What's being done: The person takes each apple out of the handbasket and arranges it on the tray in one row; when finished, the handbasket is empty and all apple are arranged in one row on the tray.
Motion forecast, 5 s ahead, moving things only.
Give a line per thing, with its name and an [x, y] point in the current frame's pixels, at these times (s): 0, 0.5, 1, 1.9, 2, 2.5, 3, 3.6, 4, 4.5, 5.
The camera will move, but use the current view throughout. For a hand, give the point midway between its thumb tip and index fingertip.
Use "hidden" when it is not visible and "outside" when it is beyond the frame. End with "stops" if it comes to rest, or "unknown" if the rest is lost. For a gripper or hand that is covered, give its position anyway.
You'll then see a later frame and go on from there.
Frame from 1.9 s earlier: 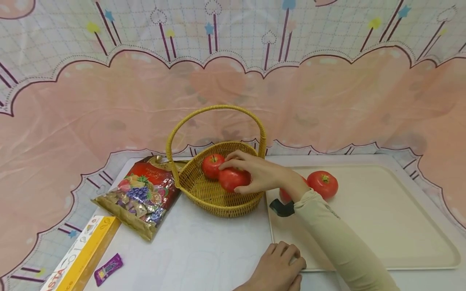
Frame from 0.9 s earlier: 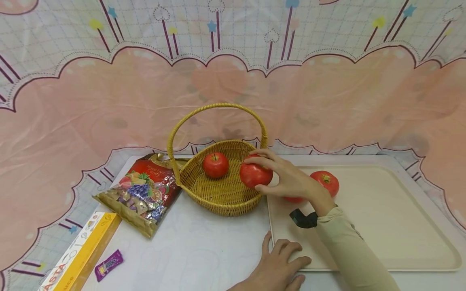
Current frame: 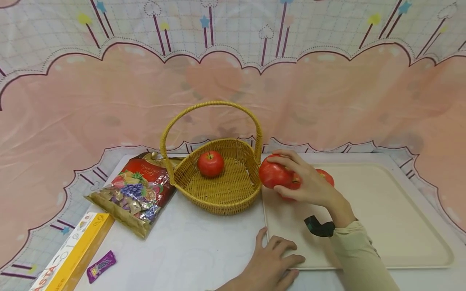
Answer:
red apple: [276, 173] [288, 175] [296, 173] [313, 170] [316, 170] [325, 169] [333, 170] [341, 171] [346, 172] [346, 177] [344, 182]
right hand: [267, 176] [277, 177] [285, 174] [302, 169] [304, 168] [312, 167] [319, 166] [327, 166] [333, 165] [332, 171] [332, 174]

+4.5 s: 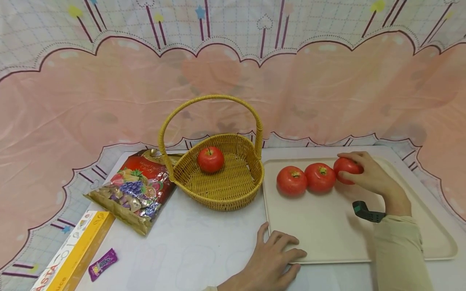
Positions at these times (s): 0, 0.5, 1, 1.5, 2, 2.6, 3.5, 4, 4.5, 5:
right hand: [334, 164] [334, 167] [331, 168] [332, 167] [329, 159] [310, 159] [274, 167] [255, 168] [235, 163] [223, 162]

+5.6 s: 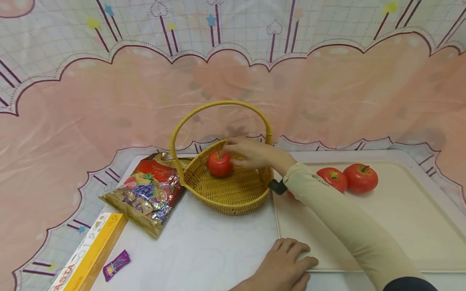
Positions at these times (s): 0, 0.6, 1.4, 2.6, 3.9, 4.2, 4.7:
right hand: [221, 160] [217, 162] [208, 161] [204, 168] [215, 169] stops

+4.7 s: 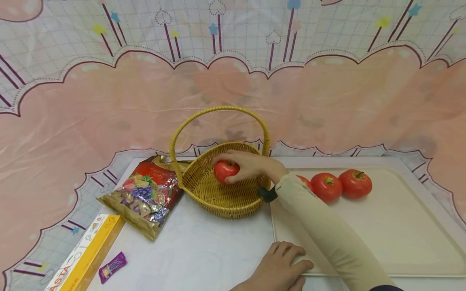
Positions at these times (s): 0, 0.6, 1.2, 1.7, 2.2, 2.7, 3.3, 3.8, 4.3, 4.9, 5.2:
red apple: [226, 171] [232, 172] [242, 172] [255, 175] [268, 180] [278, 182] [304, 170] [322, 164] [334, 162] [352, 161] [359, 161]
right hand: [215, 172] [221, 174] [231, 174] [243, 176] [256, 181] [268, 183] [293, 170] [311, 163] [323, 159] [342, 157] [349, 156]

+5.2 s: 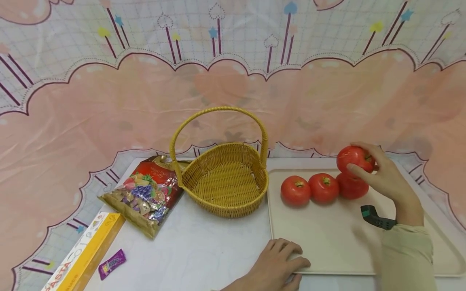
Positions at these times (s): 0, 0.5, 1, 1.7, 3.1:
red apple: [355, 161] [366, 162] [373, 162] [379, 164] [378, 181]
right hand: [346, 156] [356, 155] [364, 153] [368, 157] [363, 175]

